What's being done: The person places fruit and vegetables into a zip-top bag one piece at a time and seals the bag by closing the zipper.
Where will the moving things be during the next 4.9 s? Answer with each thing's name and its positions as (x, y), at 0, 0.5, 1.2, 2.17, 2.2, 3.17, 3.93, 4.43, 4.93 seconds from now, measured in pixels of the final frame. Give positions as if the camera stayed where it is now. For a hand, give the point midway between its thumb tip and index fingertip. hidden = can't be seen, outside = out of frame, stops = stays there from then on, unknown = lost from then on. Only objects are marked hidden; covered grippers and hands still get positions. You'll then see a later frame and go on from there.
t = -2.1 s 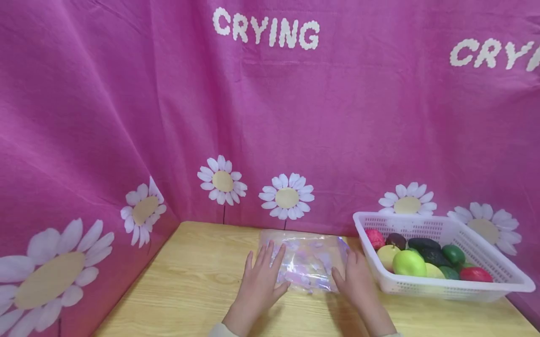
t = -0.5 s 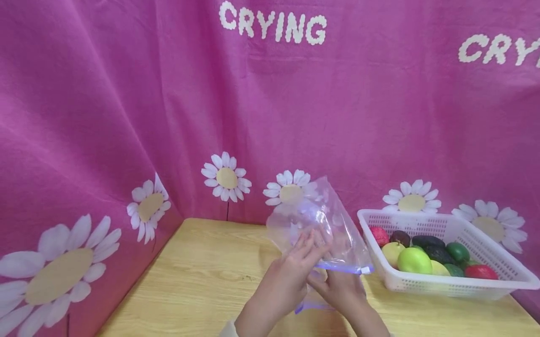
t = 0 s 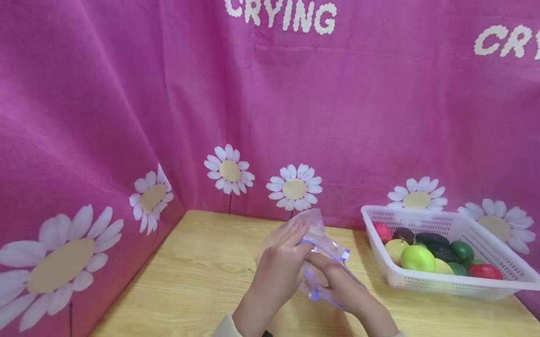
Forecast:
clear zip-top bag with purple zipper: (307, 253) (293, 231) (294, 249) (297, 245) (297, 245) (298, 239) stops
green pear: (418, 259) (418, 259) (415, 257) (356, 232) (348, 235) hidden hidden hidden hidden
pale yellow pear: (442, 268) (442, 268) (442, 268) (442, 268) (442, 268) (442, 268) (442, 268) (430, 261) (420, 256)
left hand: (307, 247) (289, 226) (297, 231) (293, 226) (293, 227) (290, 223) stops
right hand: (305, 259) (331, 234) (413, 250) (356, 230) (349, 233) (332, 249) (393, 239) unknown

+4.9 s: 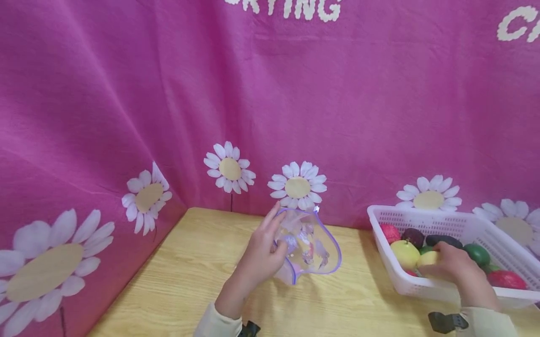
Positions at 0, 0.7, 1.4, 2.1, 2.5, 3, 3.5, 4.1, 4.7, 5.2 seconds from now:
clear zip-top bag with purple zipper: (302, 243) (294, 241) (296, 246) (297, 245) (307, 248) (313, 239) (303, 247) (292, 248) (297, 249) (289, 250)
green pear: hidden hidden hidden hidden (281, 285) (314, 281) (290, 291) (268, 291) (266, 301) (262, 295)
pale yellow pear: (430, 262) (340, 250) (324, 253) (290, 264) (301, 264) (311, 252) (295, 259) (285, 273) (282, 279) (280, 284)
left hand: (288, 223) (289, 224) (291, 228) (285, 221) (299, 231) (287, 216) (293, 221) (280, 211) (290, 224) (269, 215)
right hand: (425, 258) (337, 244) (320, 243) (328, 242) (330, 233) (342, 219) (326, 229) (322, 237) (326, 239) (322, 233)

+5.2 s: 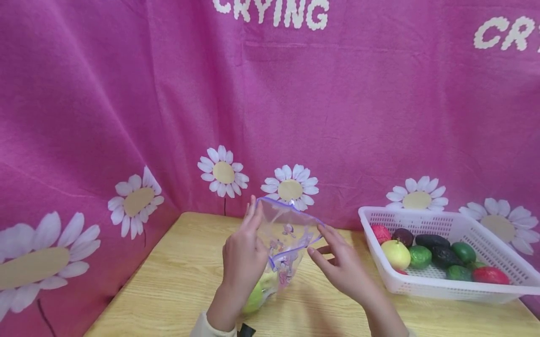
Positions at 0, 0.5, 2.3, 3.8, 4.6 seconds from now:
clear zip-top bag with purple zipper: (281, 251) (292, 250) (293, 249) (299, 257) (299, 256)
green pear: (255, 296) (273, 291) (272, 291) (277, 299) (274, 300)
pale yellow pear: (269, 279) (284, 268) (282, 270) hidden hidden
yellow pear with stem: (395, 255) (395, 255) (393, 245) (330, 243) (320, 249)
left hand: (261, 217) (276, 217) (281, 219) (298, 228) (295, 228)
right hand: (313, 233) (327, 224) (392, 239) (326, 239) (327, 241)

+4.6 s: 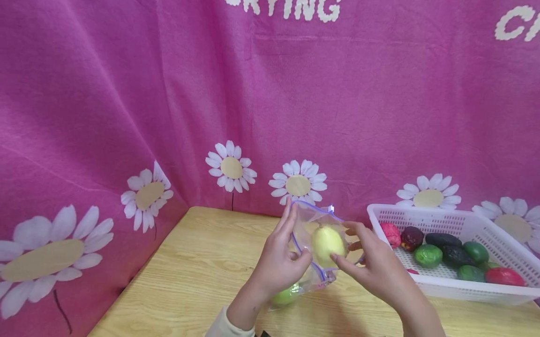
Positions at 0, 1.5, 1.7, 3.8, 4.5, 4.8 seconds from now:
green pear: (283, 295) (287, 293) (298, 286) (290, 285) stops
pale yellow pear: hidden (293, 265) (300, 254) (303, 254) hidden hidden
yellow pear with stem: (328, 246) (311, 265) (317, 259) (319, 268) stops
smooth red fruit: (505, 277) (505, 277) (505, 277) hidden (461, 247) (413, 216)
left hand: (304, 224) (289, 215) (291, 215) (297, 224) stops
right hand: (336, 238) (335, 230) (339, 226) unknown

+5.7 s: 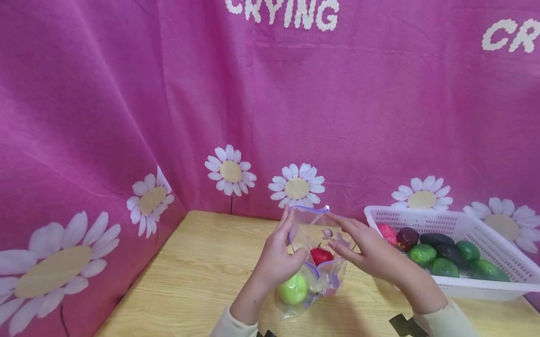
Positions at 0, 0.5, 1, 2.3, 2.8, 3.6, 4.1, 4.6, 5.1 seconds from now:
clear zip-top bag with purple zipper: (311, 260) (307, 257) (306, 261) (300, 256) (298, 250) (301, 249) (302, 255) (302, 261) (297, 264)
green pear: (292, 288) (286, 290) (292, 301) (277, 296) (276, 293) (276, 292) (277, 296) stops
yellow pear with stem: (316, 280) (308, 283) hidden (302, 274) (299, 270) (302, 271) (305, 273) (301, 275) (297, 284)
smooth red fruit: (321, 258) (304, 260) (302, 270) hidden hidden hidden hidden hidden hidden
wrinkled pinkish-red fruit: (386, 235) (386, 235) (386, 235) (386, 235) (386, 235) (387, 232) (391, 210) (356, 202) (319, 230)
left hand: (302, 225) (293, 221) (292, 225) (286, 222) (284, 221) (285, 220) (287, 227) (285, 225) (282, 222)
right hand: (330, 227) (335, 247) (327, 237) (387, 202) unknown

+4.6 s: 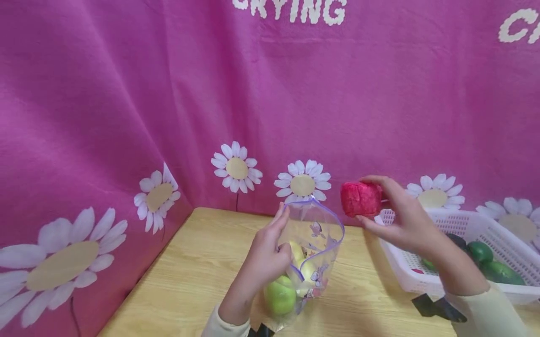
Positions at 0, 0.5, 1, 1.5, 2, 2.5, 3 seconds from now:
clear zip-top bag with purple zipper: (307, 259) (302, 262) (301, 263) (300, 262) (299, 261) (296, 251) (295, 253)
yellow pear with stem: (305, 273) (302, 282) (301, 282) (301, 282) (299, 284) (298, 273) (298, 275)
wrinkled pinkish-red fruit: (361, 199) (323, 229) (329, 230) (321, 237) (302, 253) (297, 240) (296, 243)
left hand: (290, 222) (287, 220) (285, 218) (285, 218) (284, 216) (279, 210) (279, 212)
right hand: (357, 201) (318, 223) (321, 223) (322, 223) (324, 219) (321, 212) (319, 222)

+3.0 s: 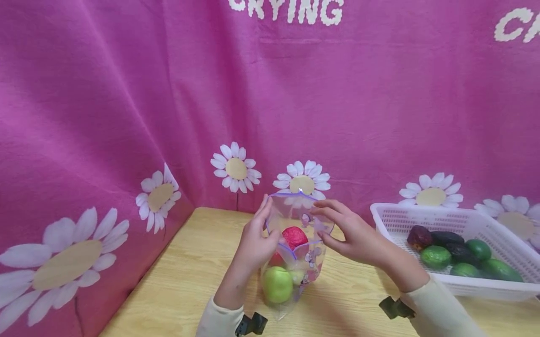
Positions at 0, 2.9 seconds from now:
bright green lime: (435, 256) (427, 249)
right hand: (317, 220) (421, 244)

